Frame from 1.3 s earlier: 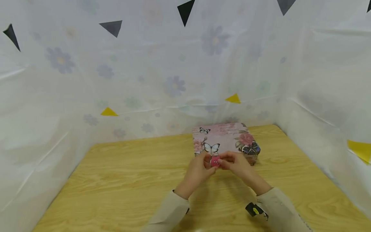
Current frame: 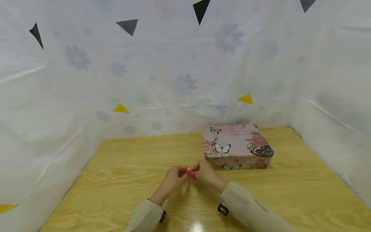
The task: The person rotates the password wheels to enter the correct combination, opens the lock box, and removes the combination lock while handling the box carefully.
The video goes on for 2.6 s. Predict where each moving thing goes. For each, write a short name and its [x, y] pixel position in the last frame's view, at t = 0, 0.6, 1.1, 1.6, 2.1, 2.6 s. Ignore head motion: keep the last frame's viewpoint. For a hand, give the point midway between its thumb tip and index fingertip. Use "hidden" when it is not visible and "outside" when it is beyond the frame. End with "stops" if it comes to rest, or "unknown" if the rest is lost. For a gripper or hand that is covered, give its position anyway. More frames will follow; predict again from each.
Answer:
pink heart-shaped combination lock: [190, 175] [186, 175] [186, 174] [184, 172] stops
left hand: [191, 174] [188, 177] [187, 174] [186, 173] [185, 173] [183, 172]
right hand: [195, 174] [192, 175] [191, 173] [190, 170] stops

